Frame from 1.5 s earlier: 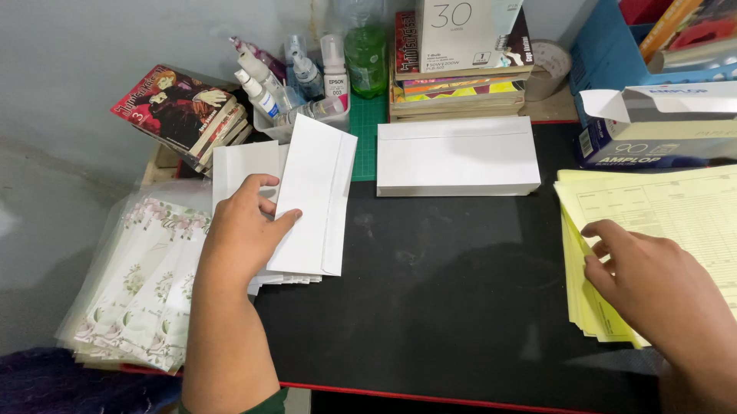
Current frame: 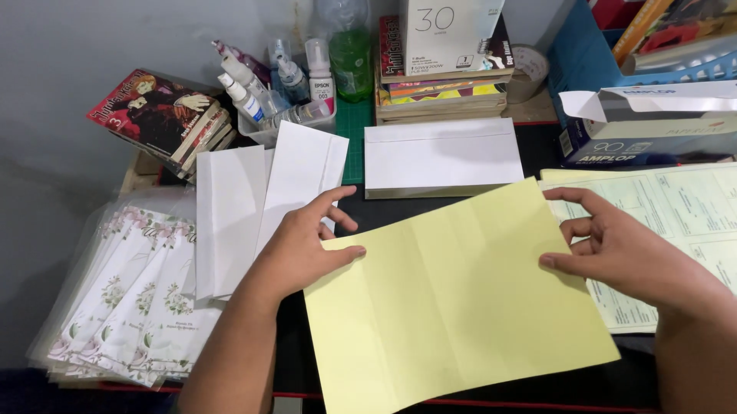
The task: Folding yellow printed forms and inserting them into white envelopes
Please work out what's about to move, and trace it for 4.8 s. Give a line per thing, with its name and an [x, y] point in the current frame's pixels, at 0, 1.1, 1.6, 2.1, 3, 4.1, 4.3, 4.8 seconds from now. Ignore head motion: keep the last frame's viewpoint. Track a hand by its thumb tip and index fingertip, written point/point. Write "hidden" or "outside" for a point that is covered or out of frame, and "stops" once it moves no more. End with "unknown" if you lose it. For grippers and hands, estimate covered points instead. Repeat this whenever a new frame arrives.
yellow printed form: [451, 293] [453, 289] [447, 292] [435, 294] [425, 292] stops
left hand: [363, 252]/[355, 189] [447, 325]/[464, 266] [443, 321]/[456, 260] [442, 325]/[453, 242] [451, 320]/[435, 226] [457, 328]/[445, 228] [458, 332]/[445, 228] [458, 340]/[445, 229]
right hand: [543, 259]/[539, 199] [547, 282]/[548, 247] [536, 301]/[523, 241] [487, 313]/[479, 273] [460, 331]/[448, 257] [503, 333]/[488, 242] [504, 334]/[488, 242] [501, 353]/[491, 252]

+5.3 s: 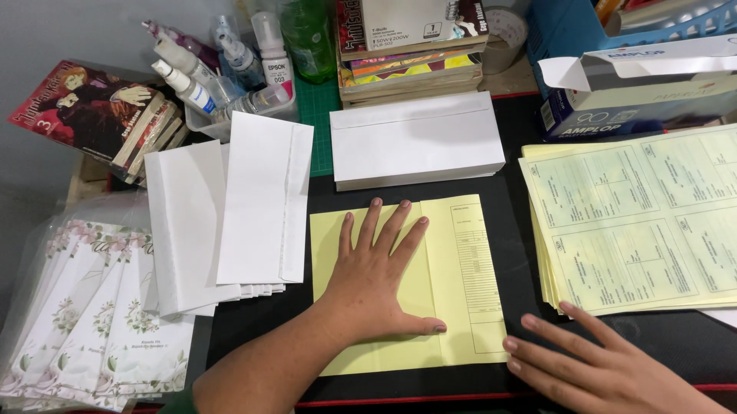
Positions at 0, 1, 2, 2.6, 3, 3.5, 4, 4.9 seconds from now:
yellow printed form: [405, 285] [409, 286] [427, 293] [454, 271] [447, 287] [444, 288] [417, 286] [406, 290]
left hand: [445, 329]/[424, 219] [444, 328]/[420, 210] [266, 243]/[311, 213] [423, 326]/[437, 256] [423, 338]/[436, 268] [423, 337]/[429, 266] [411, 283]/[417, 223] [423, 325]/[419, 238]
right hand: [549, 399]/[507, 364] [480, 260]/[486, 186] [515, 278]/[494, 288] [554, 258]/[513, 271] [523, 277]/[510, 281] [521, 276]/[505, 284] [471, 307]/[454, 259] [456, 310]/[446, 239]

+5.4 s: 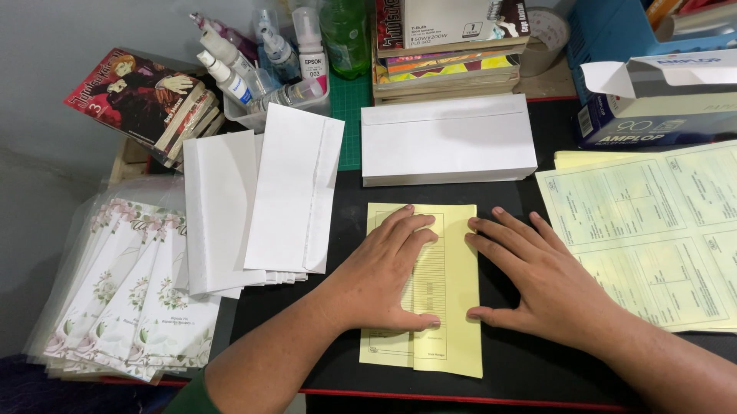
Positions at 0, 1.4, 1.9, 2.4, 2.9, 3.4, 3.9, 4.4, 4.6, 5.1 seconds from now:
yellow printed form: [423, 287] [423, 286] [422, 287] [423, 286] [423, 287] [423, 289] [420, 291] [518, 274] [441, 265] [438, 274]
left hand: [438, 326]/[435, 237] [440, 325]/[437, 233] [438, 326]/[435, 233] [440, 326]/[436, 232] [438, 327]/[437, 232] [442, 327]/[438, 228] [437, 296]/[427, 206] [368, 231]/[374, 186] [392, 209]/[395, 224] [410, 242]/[371, 243]
right hand: [468, 318]/[466, 236] [475, 364]/[469, 224] [488, 412]/[470, 272] [501, 398]/[488, 388] [466, 283]/[473, 227] [463, 272]/[476, 214] [471, 292]/[502, 189] [555, 290]/[552, 260] [508, 281]/[495, 282] [483, 291]/[474, 261]

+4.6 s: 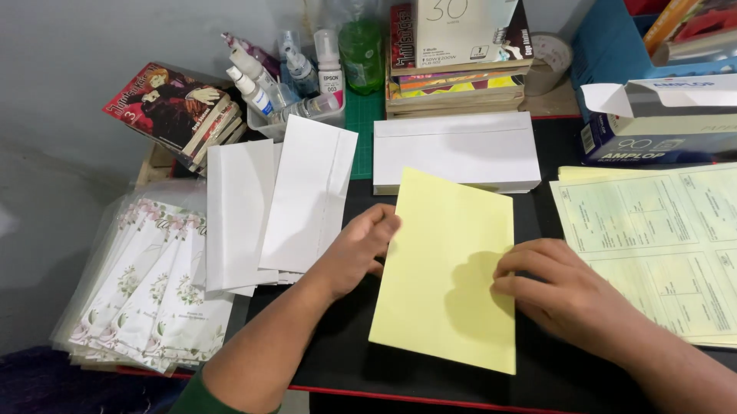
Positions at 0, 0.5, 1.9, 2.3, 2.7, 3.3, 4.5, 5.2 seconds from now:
yellow printed form: [447, 270] [444, 279] [467, 280] stops
left hand: [401, 215]/[404, 230] [418, 248]/[381, 247] [470, 316]/[465, 242] [471, 317]/[465, 241] [468, 316]/[462, 235] [465, 317]/[450, 225] [470, 327]/[446, 214] [454, 345]/[438, 209]
right hand: [511, 287]/[499, 289] [488, 298]/[479, 269] [488, 301]/[482, 243] [488, 305]/[485, 237] [484, 310]/[482, 239] [480, 313]/[473, 245] stops

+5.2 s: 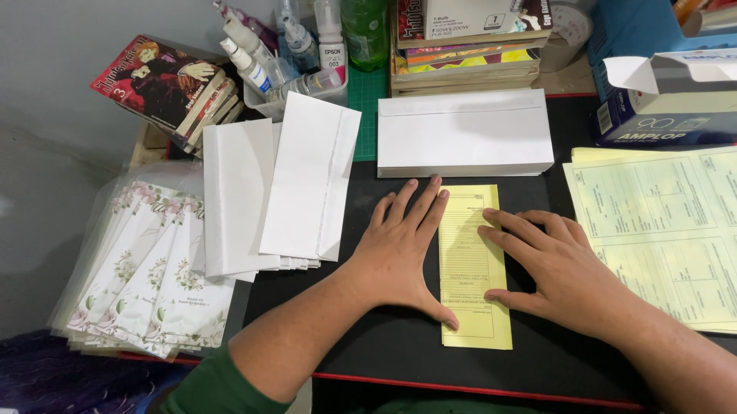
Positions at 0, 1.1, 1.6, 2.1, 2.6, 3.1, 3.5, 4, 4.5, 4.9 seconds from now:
yellow printed form: [472, 265] [477, 269] [463, 268] [453, 275] [475, 279] [466, 287] [470, 266] [496, 265] [496, 297] [496, 297]
white envelope: [310, 177] [310, 177] [310, 177] [322, 172] [331, 171] [382, 197] [369, 192] [394, 191] [431, 225] [446, 231]
left hand: [459, 329]/[445, 190] [452, 343]/[455, 210] [452, 350]/[451, 209] [327, 168]/[272, 131] [310, 169]/[300, 157] [360, 183]/[357, 155] [354, 181]/[343, 151] [365, 187]/[365, 159] [437, 244]/[399, 171] [467, 285]/[364, 159]
right hand: [487, 298]/[479, 229] [467, 267]/[496, 184] [469, 322]/[478, 229] [479, 296]/[485, 218] [470, 295]/[476, 220] [487, 295]/[450, 253] [459, 340]/[458, 298] [497, 309]/[507, 212] [482, 290]/[473, 237] [463, 281]/[476, 213]

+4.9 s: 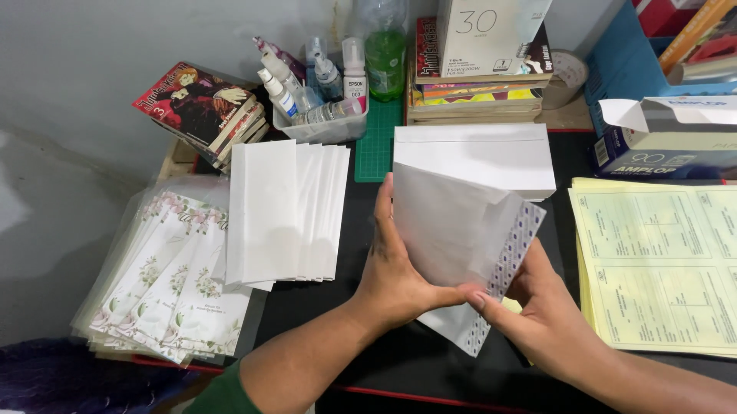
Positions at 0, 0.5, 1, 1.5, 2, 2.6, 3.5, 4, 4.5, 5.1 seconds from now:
yellow printed form: [511, 305] [511, 305] [511, 305] [533, 279] [557, 257] [508, 253] [496, 222] [488, 229] [507, 231] [511, 234]
white envelope: [458, 247] [459, 240] [417, 229] [412, 225] [405, 227] [410, 230] [418, 218] [421, 217] [430, 219] [430, 221]
left hand: [478, 297]/[386, 178] [453, 280]/[383, 173] [407, 240]/[358, 154] [409, 235]/[357, 153] [404, 226]/[348, 153] [427, 234]/[364, 163] [435, 234]/[360, 162] [444, 241]/[366, 164] [456, 257]/[376, 168] [456, 258]/[377, 171]
right hand: [474, 294]/[486, 232] [482, 268]/[494, 243] [501, 261]/[497, 223] [484, 311]/[514, 209] [547, 260]/[529, 253] [515, 257]/[500, 257] [496, 271]/[562, 186] [484, 278]/[501, 211] [488, 277]/[499, 220] [490, 278]/[503, 212]

